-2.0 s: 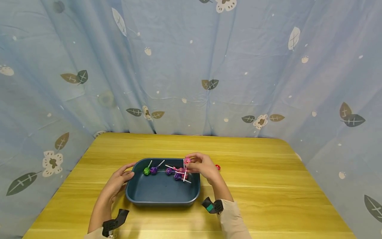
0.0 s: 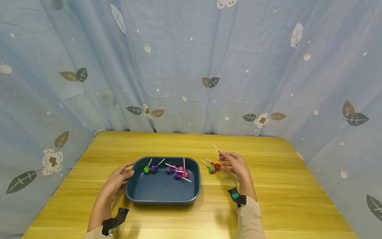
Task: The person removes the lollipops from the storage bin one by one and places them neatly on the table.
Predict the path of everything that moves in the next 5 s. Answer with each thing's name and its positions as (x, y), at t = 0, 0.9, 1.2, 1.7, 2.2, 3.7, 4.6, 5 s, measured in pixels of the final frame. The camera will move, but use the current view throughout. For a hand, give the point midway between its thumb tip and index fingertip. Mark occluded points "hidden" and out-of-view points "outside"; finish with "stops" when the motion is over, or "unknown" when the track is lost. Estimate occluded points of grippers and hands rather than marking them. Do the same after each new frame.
pink lollipop: (221, 155) (225, 161) (224, 163) (223, 164) (222, 164) hidden (223, 164) (223, 164)
right hand: (220, 153) (225, 161) (223, 162) (221, 164) (221, 165) (213, 156) (178, 154) (163, 157)

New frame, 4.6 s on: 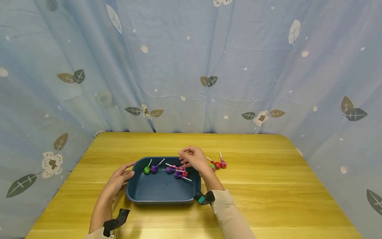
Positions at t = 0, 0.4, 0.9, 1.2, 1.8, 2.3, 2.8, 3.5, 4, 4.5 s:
purple lollipop: (155, 169) (155, 169) (155, 169) (154, 169) (156, 177) (155, 178) (156, 178) (162, 173) (162, 171) (172, 165)
right hand: (178, 153) (163, 157) (156, 165) (154, 167) (153, 172) (151, 178) (153, 180) (156, 170) (162, 168) (171, 165)

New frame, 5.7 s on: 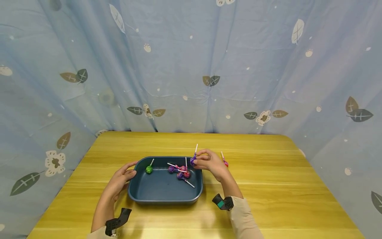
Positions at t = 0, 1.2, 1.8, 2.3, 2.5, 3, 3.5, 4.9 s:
purple lollipop: (193, 159) (211, 154) (220, 151) (227, 152) (228, 153) (229, 156) (230, 160) (230, 163)
right hand: (193, 159) (210, 152) (220, 148) (227, 149) (229, 151) (229, 154) (230, 158) (229, 161)

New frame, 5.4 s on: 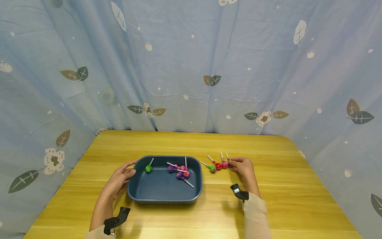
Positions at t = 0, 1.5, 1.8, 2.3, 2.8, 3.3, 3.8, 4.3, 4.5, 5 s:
right hand: (229, 161) (231, 160) (231, 159) (229, 156) (207, 153) (175, 157) (151, 162) (150, 163) (149, 165) (143, 169)

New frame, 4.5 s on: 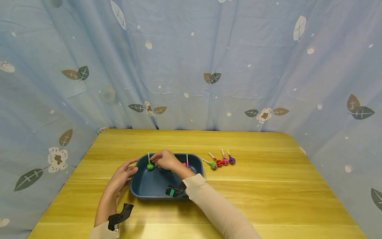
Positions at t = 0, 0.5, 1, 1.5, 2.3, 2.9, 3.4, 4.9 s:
green lollipop: (150, 165) (145, 169) (143, 170) (143, 171) (149, 170) (163, 165) (175, 166) (216, 156)
right hand: (151, 163) (145, 167) (140, 170) (139, 171) (145, 168) (159, 162) (170, 163) (214, 151)

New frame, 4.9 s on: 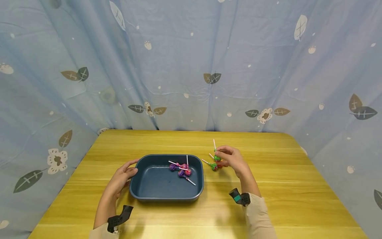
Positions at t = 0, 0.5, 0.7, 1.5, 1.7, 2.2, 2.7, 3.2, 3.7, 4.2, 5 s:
green lollipop: (216, 157) (231, 155) (235, 155) (238, 160) stops
right hand: (214, 152) (228, 150) (233, 151) (237, 156) (238, 157) (236, 158) (236, 158) (236, 158) (239, 157) (239, 151) (212, 151)

